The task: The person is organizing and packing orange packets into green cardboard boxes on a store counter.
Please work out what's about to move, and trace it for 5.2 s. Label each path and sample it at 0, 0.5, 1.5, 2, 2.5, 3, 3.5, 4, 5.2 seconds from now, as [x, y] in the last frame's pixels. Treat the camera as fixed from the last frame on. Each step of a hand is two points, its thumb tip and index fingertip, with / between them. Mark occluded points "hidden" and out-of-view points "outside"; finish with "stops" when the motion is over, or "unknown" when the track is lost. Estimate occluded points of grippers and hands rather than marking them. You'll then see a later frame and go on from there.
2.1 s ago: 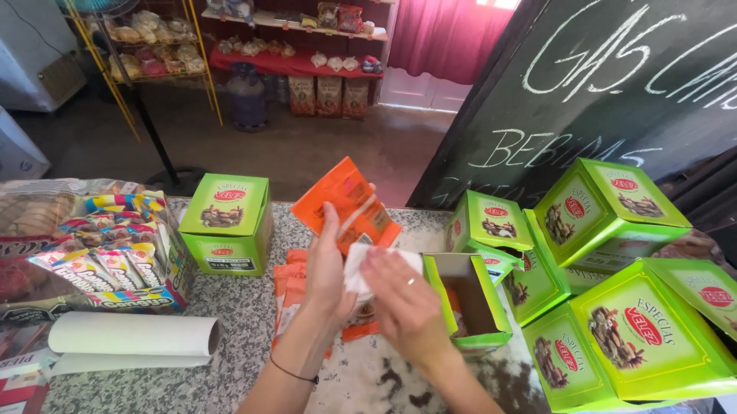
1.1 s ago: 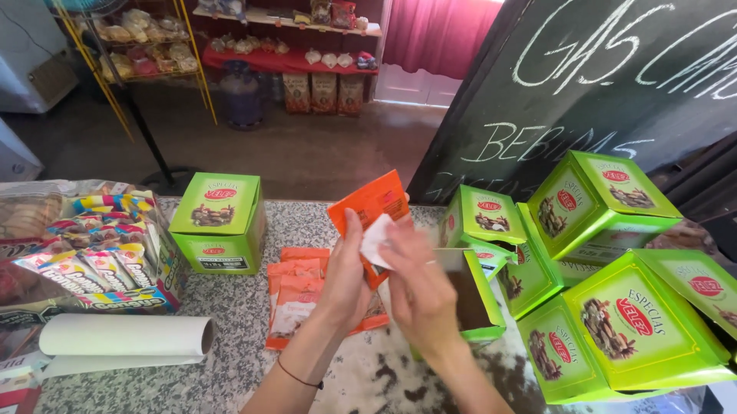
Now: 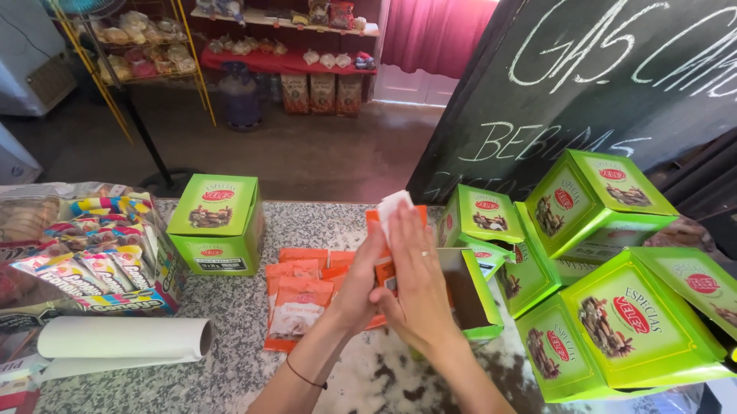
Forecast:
orange spice packet: [388, 247] [367, 246] [387, 239] [359, 230] [355, 216] [339, 212] [342, 205] [365, 222] [385, 264]
folded white paper towel: [393, 212] [374, 238] [389, 242] [396, 244] [367, 230] [358, 240] [350, 249] [367, 234] [389, 220]
left hand: [371, 225]/[401, 215] [346, 221]/[368, 183] [352, 208]/[376, 198] [309, 212]/[335, 186] [337, 210]/[373, 207] [308, 203]/[358, 196] [314, 206]/[367, 204] [325, 205]/[382, 235] [362, 223]/[409, 213]
right hand: [371, 298]/[391, 215] [359, 296]/[372, 230] [423, 234]/[405, 225] [402, 258]/[410, 263] [386, 275]/[363, 248] [390, 289]/[362, 248] [384, 296]/[350, 256] [394, 300]/[365, 243] [380, 266]/[384, 220]

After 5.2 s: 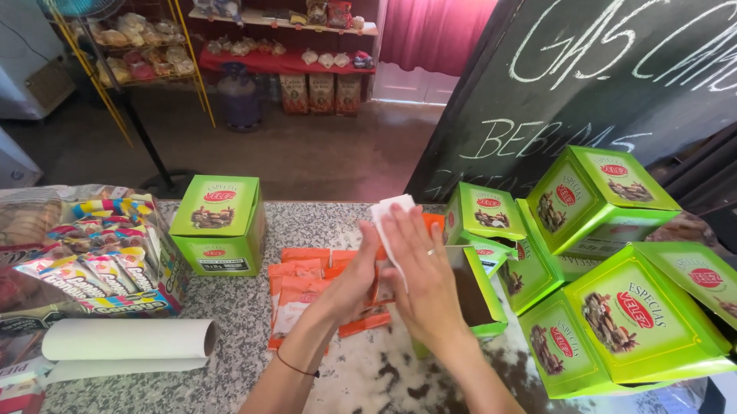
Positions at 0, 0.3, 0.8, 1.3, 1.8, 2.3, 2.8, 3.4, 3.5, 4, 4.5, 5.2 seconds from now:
orange spice packet: [388, 262] [400, 261] [378, 230] [448, 232] [461, 286] [452, 300] [448, 296] hidden hidden hidden hidden hidden
orange spice packet: [367, 308] [367, 308] [367, 308] [367, 308] [367, 308] [367, 308] [367, 308] [361, 295] [363, 295] [403, 310] [394, 273] [346, 240]
folded white paper towel: [390, 219] [414, 211] [468, 243] [490, 319] [499, 341] [488, 345] [480, 303] [457, 283] [457, 274] [433, 262] [447, 246] [399, 258]
left hand: [365, 221]/[411, 212] [391, 238]/[387, 244] [343, 214]/[349, 222] [386, 227]/[383, 206] [380, 218]/[371, 196] [381, 217]/[367, 197] [358, 301]/[350, 269] [357, 297]/[347, 272] [358, 294]/[353, 277] [416, 299]/[415, 277] [401, 254]/[391, 240] [396, 229]/[390, 224]
right hand: [383, 264]/[386, 218] [415, 250]/[417, 204] [498, 224]/[483, 217] [477, 265]/[469, 268] [473, 284]/[479, 305] [459, 297]/[463, 299] [471, 260]/[476, 240] [462, 252]/[468, 226] [470, 242]/[475, 221] [430, 245]/[439, 229] [431, 246]/[408, 242] [395, 266]/[395, 236]

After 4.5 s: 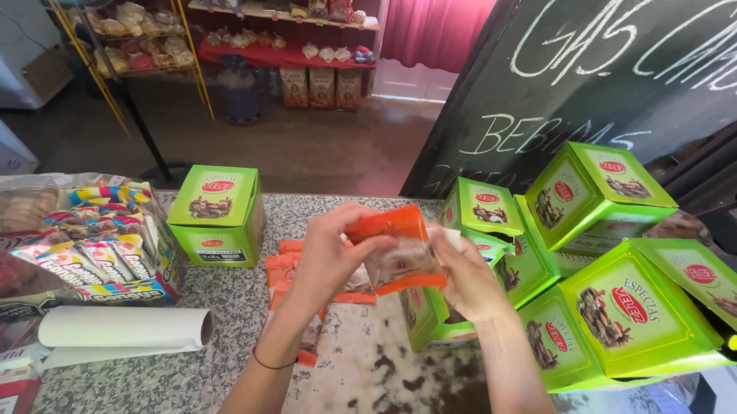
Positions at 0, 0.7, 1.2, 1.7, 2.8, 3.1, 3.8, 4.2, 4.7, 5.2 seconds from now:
orange spice packet: [397, 251] [356, 216] [351, 215] [347, 204] [369, 198] [372, 199] [376, 210] [374, 212] [411, 236] [380, 240]
folded white paper towel: [447, 239] [398, 250] [378, 247] [358, 240] [383, 224] [382, 220] [360, 222] [377, 212] [386, 209] [398, 215]
left hand: [400, 246]/[391, 231] [396, 220]/[390, 216] [331, 200]/[360, 200] [315, 204]/[345, 199] [350, 202]/[387, 207] [352, 200]/[394, 201] [319, 199]/[397, 212] [335, 202]/[399, 207] [364, 210]/[418, 203] [358, 205]/[394, 214]
right hand: [430, 239]/[407, 235] [394, 257]/[395, 227] [368, 275]/[373, 263] [374, 273]/[366, 269] [399, 257]/[383, 224] [381, 254]/[380, 219] [387, 267]/[357, 232] [392, 263]/[369, 221] [369, 284]/[371, 218] [366, 278]/[398, 208]

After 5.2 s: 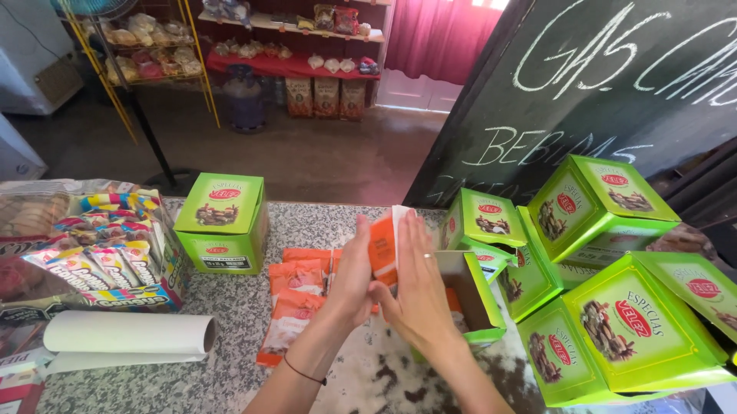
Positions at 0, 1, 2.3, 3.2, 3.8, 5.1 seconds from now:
orange spice packet: [386, 251] [414, 244] [361, 223] [375, 227] [384, 238] [389, 263]
folded white paper towel: [401, 225] [462, 246] [397, 228] [395, 226] [366, 240] [413, 214]
left hand: [361, 215]/[397, 224] [418, 250]/[404, 212] [349, 211]/[387, 206] [362, 213]/[377, 238] [329, 207]/[390, 228] [407, 238]/[401, 233]
right hand: [369, 287]/[401, 218] [444, 236]/[439, 228] [408, 265]/[387, 237] [405, 267]/[384, 235] [385, 281]/[358, 253] [409, 253]/[404, 213]

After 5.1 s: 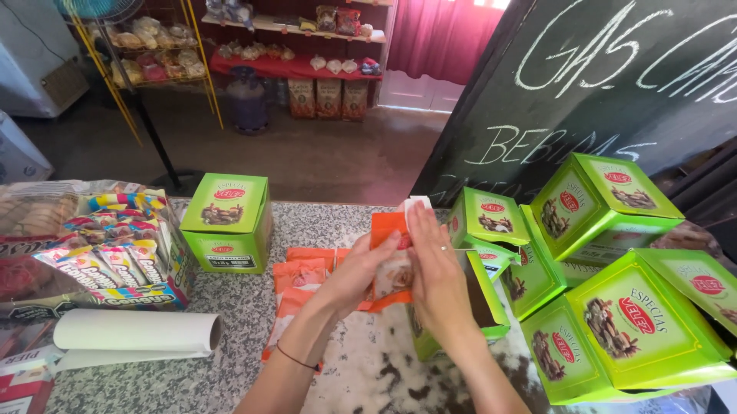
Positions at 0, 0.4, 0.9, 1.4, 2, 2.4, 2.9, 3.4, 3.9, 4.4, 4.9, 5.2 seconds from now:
orange spice packet: [393, 260] [381, 243] [453, 228] [475, 287] [449, 289] [455, 306] stops
orange spice packet: [284, 322] [284, 322] [284, 322] [284, 322] [284, 322] [284, 322] [286, 328] [332, 230] [385, 270] [339, 245] [338, 240] [336, 231]
folded white paper towel: [417, 212] [467, 265] [501, 292] [511, 319] [477, 325] [477, 280] [459, 259] [459, 251] [451, 257] [379, 252] [380, 267] [353, 292]
left hand: [410, 236]/[405, 231] [353, 214]/[350, 223] [371, 206]/[386, 195] [365, 206]/[381, 194] [374, 209]/[387, 200] [341, 300]/[315, 273] [322, 327]/[300, 283] [327, 222]/[319, 202] [370, 251]/[385, 251] [332, 224]/[354, 217] [329, 230]/[349, 225] [319, 223]/[335, 223]
right hand: [412, 251]/[408, 211] [486, 243]/[451, 232] [454, 251]/[459, 245] [480, 287]/[487, 283] [455, 287]/[454, 284] [445, 250]/[455, 237] [457, 264]/[454, 210] [432, 245]/[462, 209] [447, 270]/[465, 216] [371, 294]/[364, 249] [400, 291]/[368, 262] [371, 304]/[340, 290]

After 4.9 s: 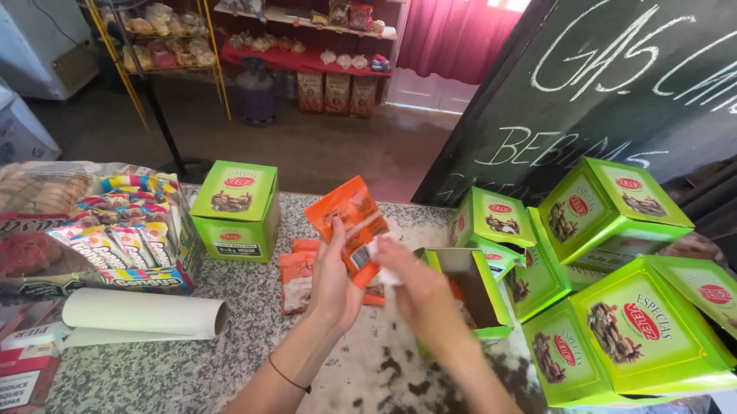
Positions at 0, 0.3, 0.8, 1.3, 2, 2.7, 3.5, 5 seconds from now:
orange spice packet: [350, 230] [348, 222] [358, 221] [372, 234] [385, 220] [395, 241] [410, 254] [390, 250]
folded white paper towel: [386, 261] [359, 284] [381, 255] [419, 234] [376, 236] [362, 250] [383, 236] [435, 252]
left hand: [337, 221]/[357, 218] [328, 215]/[343, 216] [342, 222]/[342, 223] [352, 227]/[357, 238] [354, 219]/[384, 220] [318, 224]/[393, 229] [343, 223]/[405, 229] [378, 240]/[382, 244]
right hand: [405, 286]/[375, 255] [376, 297]/[346, 281] [398, 269]/[372, 259] [435, 248]/[416, 228] [401, 279]/[368, 237] [385, 286]/[352, 248] [382, 273]/[368, 234] [409, 250]/[416, 236]

